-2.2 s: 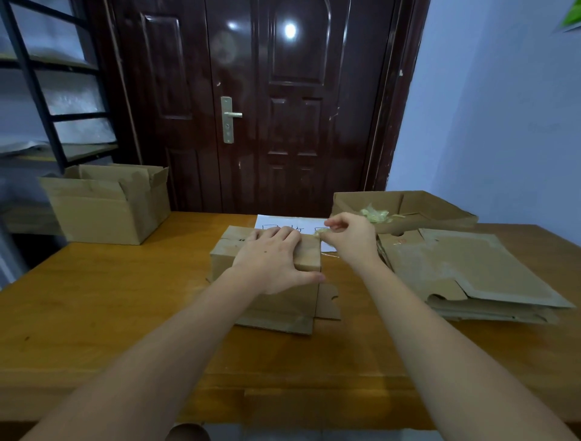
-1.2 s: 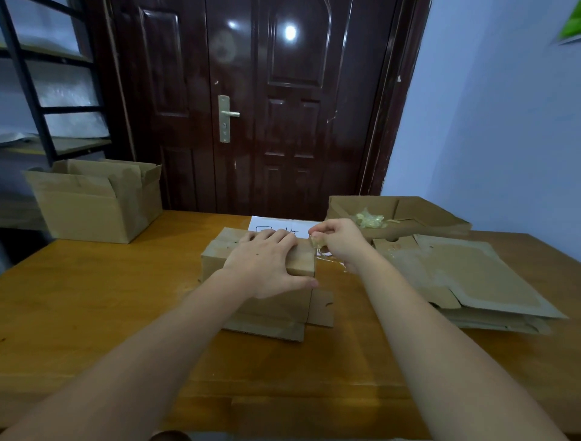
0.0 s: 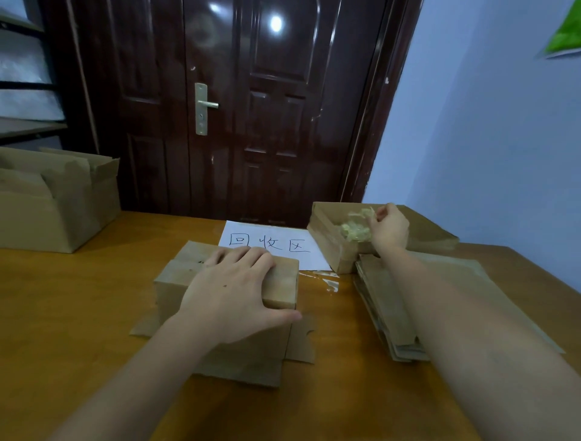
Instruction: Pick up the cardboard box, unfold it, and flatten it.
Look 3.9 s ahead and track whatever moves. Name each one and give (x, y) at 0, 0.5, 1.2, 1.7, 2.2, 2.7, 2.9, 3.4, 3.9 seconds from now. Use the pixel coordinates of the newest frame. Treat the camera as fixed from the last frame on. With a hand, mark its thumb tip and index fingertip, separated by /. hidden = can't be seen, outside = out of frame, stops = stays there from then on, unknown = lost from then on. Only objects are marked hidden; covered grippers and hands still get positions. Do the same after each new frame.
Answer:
small brown cardboard box: (229, 311) (228, 310) (230, 308) (234, 308) (233, 311) (230, 311) (229, 309) (226, 299) (228, 297)
strip of clear packing tape: (363, 215) (344, 231) hidden hidden hidden hidden hidden hidden hidden
left hand: (302, 309)/(273, 264) (302, 307)/(271, 270) (307, 304)/(268, 259) (248, 302)/(234, 249) (240, 292)/(231, 250) (210, 330)/(226, 306) (212, 295)/(222, 262) (228, 299)/(209, 230) (231, 292)/(233, 259)
right hand: (372, 216)/(377, 215) (350, 231)/(351, 239) (363, 243)/(352, 237) (263, 283)/(273, 250) (264, 285)/(274, 254) (271, 317)/(253, 284) (270, 312)/(253, 279) (230, 290)/(245, 242) (222, 297)/(248, 237)

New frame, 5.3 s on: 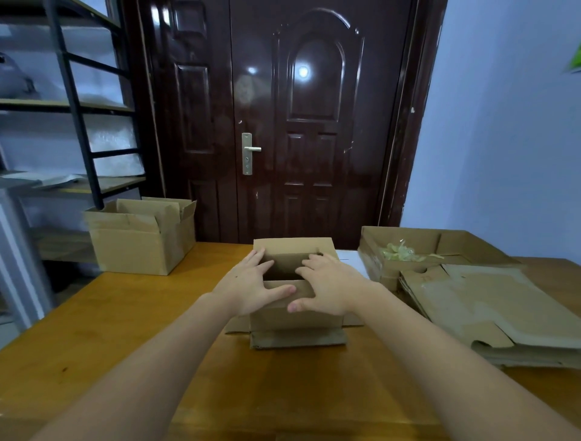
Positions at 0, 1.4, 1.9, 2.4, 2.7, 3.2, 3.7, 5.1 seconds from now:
small brown cardboard box: (295, 296) (299, 294) (312, 298) (329, 300) (336, 310) (339, 313) (334, 321) (320, 345)
left hand: (296, 285)/(273, 258) (268, 282)/(224, 255) (285, 304)/(266, 271) (313, 340)/(302, 296) (338, 363)/(325, 313) (346, 353)/(335, 319) (317, 300)/(305, 273) (298, 320)/(280, 296)
right hand: (288, 303)/(297, 268) (333, 276)/(356, 249) (332, 280)/(354, 264) (366, 260)/(371, 268) (378, 257)/(373, 271) (373, 291)/(385, 283) (374, 284)/(399, 256) (350, 351)/(358, 313)

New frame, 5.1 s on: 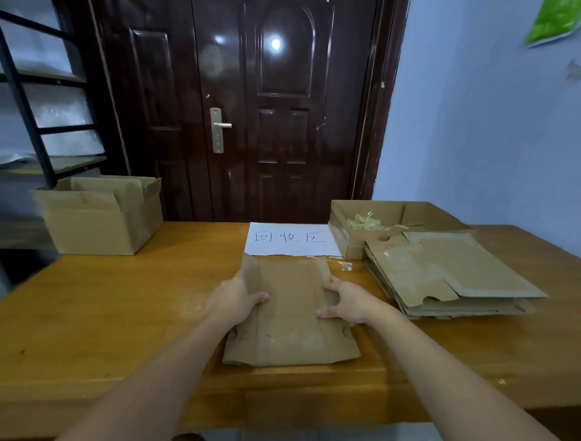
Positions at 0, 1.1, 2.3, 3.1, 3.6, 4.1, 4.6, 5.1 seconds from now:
small brown cardboard box: (289, 311) (287, 316) (338, 250) (447, 274) (442, 277) (442, 274) (440, 258) (440, 258)
left hand: (267, 290)/(250, 269) (288, 326)/(273, 288) (310, 255)/(286, 238) (420, 276)/(394, 259) (432, 282)/(390, 253) (423, 280)/(392, 257) (330, 248)/(321, 224) (149, 213)/(136, 187)
right hand: (316, 314)/(325, 280) (299, 296)/(318, 285) (360, 242)/(394, 210) (466, 271)/(485, 261) (469, 273)/(466, 265) (467, 271)/(467, 261) (343, 239)/(339, 218) (167, 221)/(164, 198)

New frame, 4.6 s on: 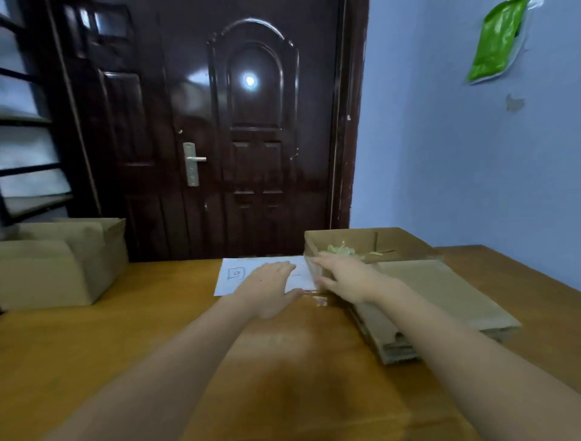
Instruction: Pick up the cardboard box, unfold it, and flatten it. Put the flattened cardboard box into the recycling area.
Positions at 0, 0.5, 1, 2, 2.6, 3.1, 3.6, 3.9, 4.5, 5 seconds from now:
brown cardboard box with taped bottom: (50, 266) (50, 266) (53, 268) (146, 293) (228, 302) (228, 303) (229, 304) (230, 306) (229, 297) (233, 296)
left hand: (303, 287)/(293, 260) (107, 261)/(95, 233) (65, 261)/(58, 232) (132, 286)/(135, 264) (237, 263)/(233, 264) (217, 294)/(195, 262) (220, 299)/(198, 263) (221, 296)/(197, 263) (170, 288)/(147, 269) (198, 341)/(179, 301)
right hand: (315, 277)/(311, 254) (128, 269)/(126, 243) (65, 244)/(64, 232) (198, 274)/(186, 271) (240, 273)/(240, 254) (240, 300)/(247, 255) (244, 306)/(257, 256) (243, 302)/(260, 257) (265, 272)/(290, 243) (268, 336)/(279, 291)

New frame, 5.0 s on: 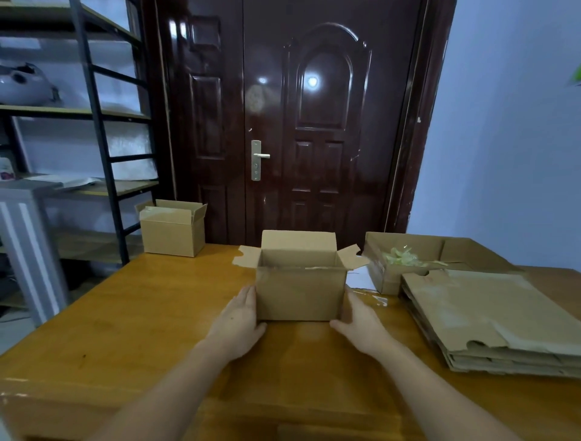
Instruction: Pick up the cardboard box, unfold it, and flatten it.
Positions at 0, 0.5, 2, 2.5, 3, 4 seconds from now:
brown cardboard box with taped bottom: (300, 282) (297, 266) (291, 305) (289, 310) (308, 312) (296, 312)
left hand: (266, 317)/(251, 279) (261, 278)/(245, 251) (282, 297)/(272, 280) (285, 301)/(281, 290) (316, 326)/(318, 295) (342, 312)/(331, 297)
right hand: (330, 323)/(341, 284) (327, 280)/(343, 256) (312, 294)/(314, 265) (278, 326)/(295, 285) (333, 327)/(329, 285) (329, 333)/(335, 281)

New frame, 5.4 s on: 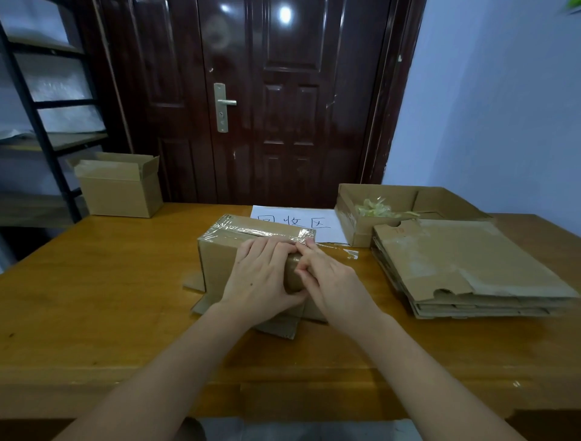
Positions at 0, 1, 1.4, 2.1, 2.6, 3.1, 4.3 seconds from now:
left hand: (308, 282)/(293, 251) (298, 291)/(279, 245) (283, 289)/(273, 241) (266, 284)/(249, 229) (265, 273)/(249, 235) (263, 281)/(258, 241) (273, 292)/(259, 241)
right hand: (299, 272)/(299, 264) (299, 252)/(301, 254) (288, 261)/(273, 234) (256, 249)/(253, 255) (243, 252)/(237, 245) (250, 274)/(263, 252) (274, 251)/(266, 245)

